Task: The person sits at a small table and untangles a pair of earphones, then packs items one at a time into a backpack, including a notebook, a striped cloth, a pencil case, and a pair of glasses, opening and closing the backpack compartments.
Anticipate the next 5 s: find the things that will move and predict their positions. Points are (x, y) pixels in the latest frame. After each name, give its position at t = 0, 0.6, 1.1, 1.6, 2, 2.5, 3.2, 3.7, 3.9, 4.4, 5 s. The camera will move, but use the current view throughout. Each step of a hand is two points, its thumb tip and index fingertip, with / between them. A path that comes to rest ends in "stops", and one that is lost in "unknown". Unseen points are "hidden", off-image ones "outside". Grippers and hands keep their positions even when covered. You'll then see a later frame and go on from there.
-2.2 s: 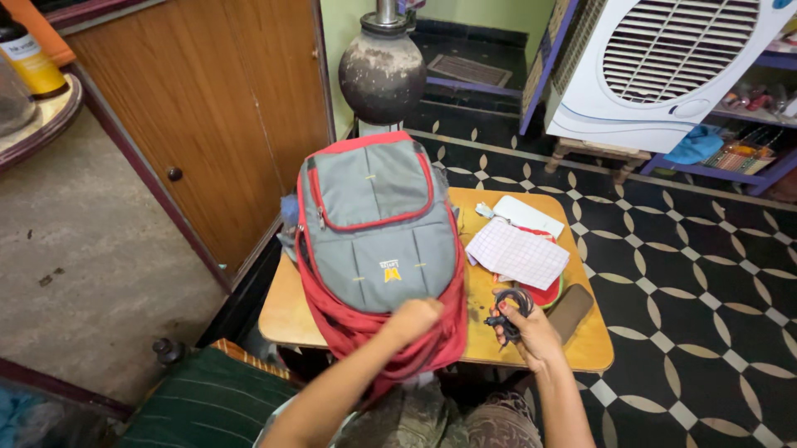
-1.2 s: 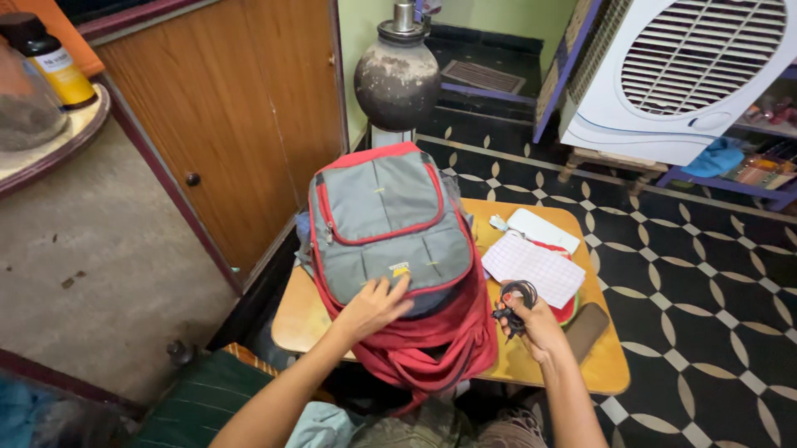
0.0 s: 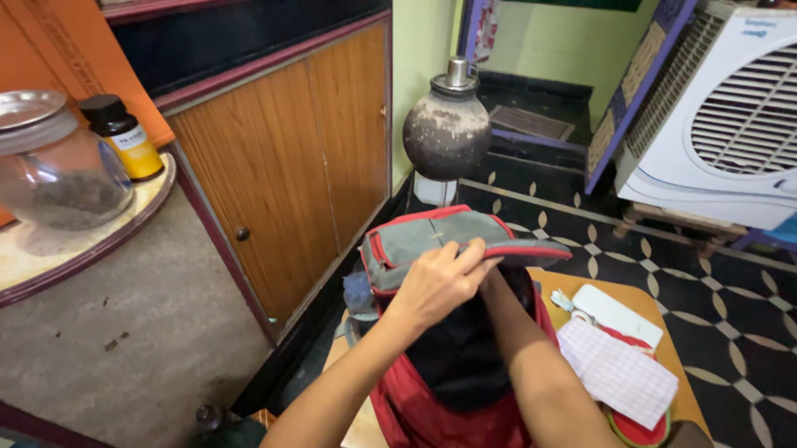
lilac checked cloth: (616, 372) (616, 372) (616, 372) (606, 361) (631, 346) outside outside (538, 447) outside (580, 373) (516, 377)
left hand: (487, 269)/(489, 255) (472, 287)/(492, 268) (498, 412)/(518, 399) outside outside outside/(587, 389) (554, 440)/(543, 386) (551, 414)/(550, 411) (555, 422)/(553, 416) (520, 364)/(524, 355) (482, 393)/(489, 367)
right hand: (467, 230)/(459, 223) (463, 262)/(467, 254) (596, 371)/(587, 358) (627, 404)/(624, 388) (674, 326)/(677, 315) (609, 394)/(602, 385) (583, 409)/(575, 400) (586, 445)/(597, 381) outside/(587, 382) (611, 396)/(594, 369) (529, 446)/(524, 400)

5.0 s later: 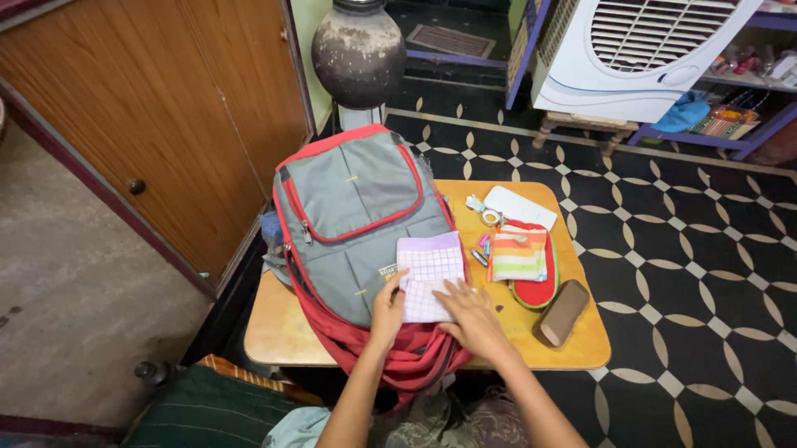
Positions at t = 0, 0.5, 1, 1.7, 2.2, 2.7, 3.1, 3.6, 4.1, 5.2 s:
lilac checked cloth: (431, 275) (434, 275) (430, 269) (429, 266) (406, 274) (389, 290) (386, 300) (437, 293) (464, 308) hidden
left hand: (403, 295)/(406, 271) (425, 303)/(404, 273) (424, 309)/(392, 272) (407, 299)/(379, 272) (382, 297)/(377, 274) (380, 290)/(365, 270) (379, 296)/(376, 279) (409, 333)/(394, 286) (381, 294)/(375, 284) (367, 156)/(354, 145)
right hand: (443, 328)/(437, 292) (460, 304)/(472, 275) (463, 285)/(476, 254) (422, 316)/(417, 277) (425, 264)/(421, 253) (402, 305)/(408, 272) (403, 310)/(407, 289) (441, 307)/(445, 294) (476, 315)/(471, 295) (336, 192)/(338, 191)

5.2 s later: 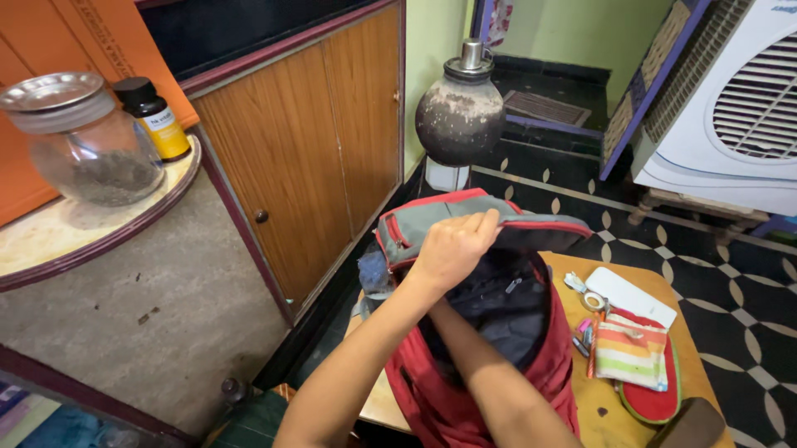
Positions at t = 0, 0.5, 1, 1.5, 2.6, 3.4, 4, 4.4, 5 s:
grey and red backpack: (473, 305) (474, 309) (457, 312) stops
colourful striped cloth: (629, 351) (629, 351) (629, 351) (627, 350) (521, 359) (521, 363) (512, 363) (530, 377) (575, 442)
left hand: (499, 231)/(489, 219) (499, 281)/(495, 266) (553, 373)/(546, 355) (511, 400)/(524, 369) (491, 377)/(483, 347) (508, 373)/(499, 339) (478, 360)/(461, 330) (479, 376)/(486, 369) (542, 416)/(554, 365)
right hand: (434, 249)/(436, 248) (470, 340)/(466, 311) (668, 367)/(668, 359) (641, 364)/(646, 377) (583, 374)/(577, 377) (514, 371)/(524, 345) (533, 373)/(553, 354) (528, 395)/(531, 366) (570, 390)/(569, 384)

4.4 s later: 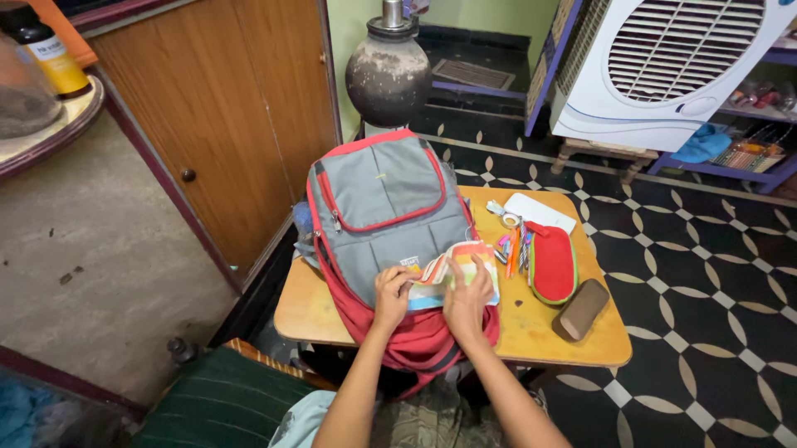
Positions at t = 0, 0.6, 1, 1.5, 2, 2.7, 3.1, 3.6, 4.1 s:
colourful striped cloth: (451, 274) (476, 296) (491, 291) (503, 278) (468, 220) (437, 273) (431, 267) (421, 266) (397, 263)
left hand: (411, 285)/(416, 277) (453, 287)/(461, 247) (456, 312)/(471, 286) (424, 282)/(422, 281) (391, 214)/(397, 210) (382, 279)/(385, 275) (379, 261)/(370, 240) (429, 312)/(430, 287) (370, 308)/(371, 295)
right hand: (450, 289)/(450, 262) (473, 261)/(470, 255) (531, 241)/(533, 233) (592, 226)/(591, 214) (548, 205)/(544, 203) (502, 263)/(499, 259) (479, 251)/(492, 237) (459, 255)/(478, 232) (395, 263)/(391, 244)

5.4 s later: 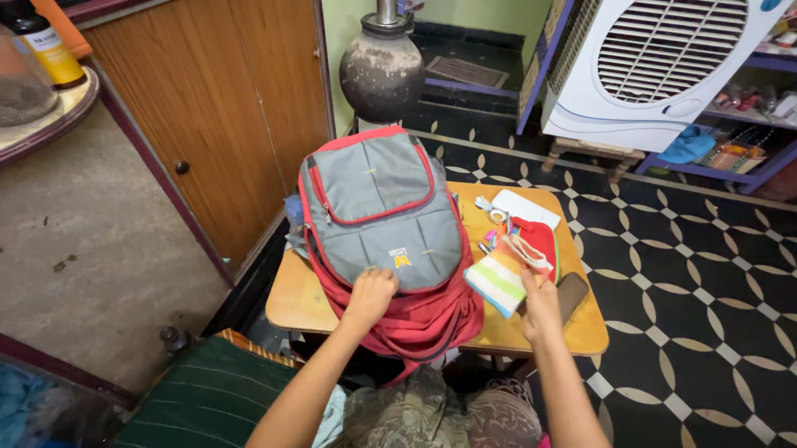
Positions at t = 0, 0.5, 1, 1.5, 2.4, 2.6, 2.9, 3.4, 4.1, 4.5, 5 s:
grey and red backpack: (386, 239) (380, 234) (369, 207) (381, 211) (385, 229) stops
colourful striped cloth: (504, 277) (424, 254) hidden hidden hidden hidden hidden hidden hidden hidden hidden
left hand: (390, 285)/(390, 284) (379, 178)/(370, 172) (386, 164)/(380, 151) (389, 181)/(384, 166) (469, 270)/(466, 253) (460, 267)/(460, 255) (454, 266)/(456, 257) (449, 268)/(453, 257) (449, 273)/(455, 260) (449, 271)/(455, 259) (443, 268)/(449, 255)
right hand: (525, 270)/(519, 263) (440, 246)/(434, 240) (325, 191)/(330, 177) (358, 193)/(369, 190) (533, 286)/(529, 286) (523, 275)/(521, 276) (509, 243)/(509, 247) (502, 228)/(506, 237) (494, 247)/(502, 254) (502, 253)/(503, 258) (502, 260)/(503, 265)

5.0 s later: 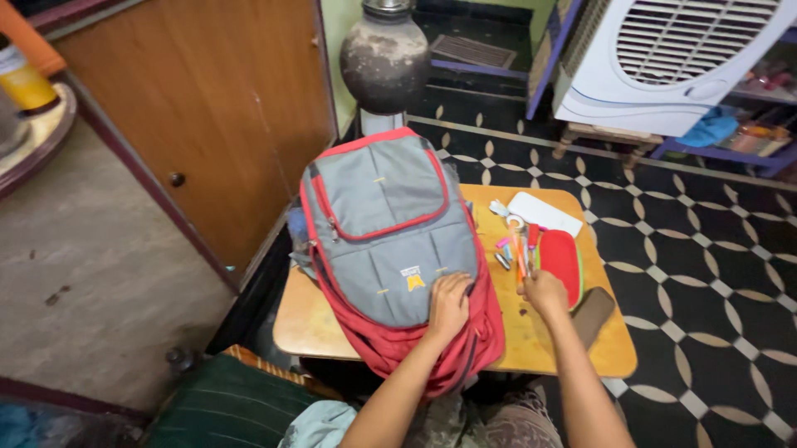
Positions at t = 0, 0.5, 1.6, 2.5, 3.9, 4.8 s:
bunch of red and white pens: (519, 255) (443, 253) hidden hidden hidden hidden
left hand: (462, 295)/(468, 281) (376, 215)/(375, 212) (388, 211)/(383, 207) (391, 244)/(389, 229) stops
right hand: (525, 281)/(525, 285) (453, 272)/(452, 279) (418, 204)/(415, 205) (523, 273)/(524, 272) (516, 283)/(520, 287) (519, 289)/(520, 297)

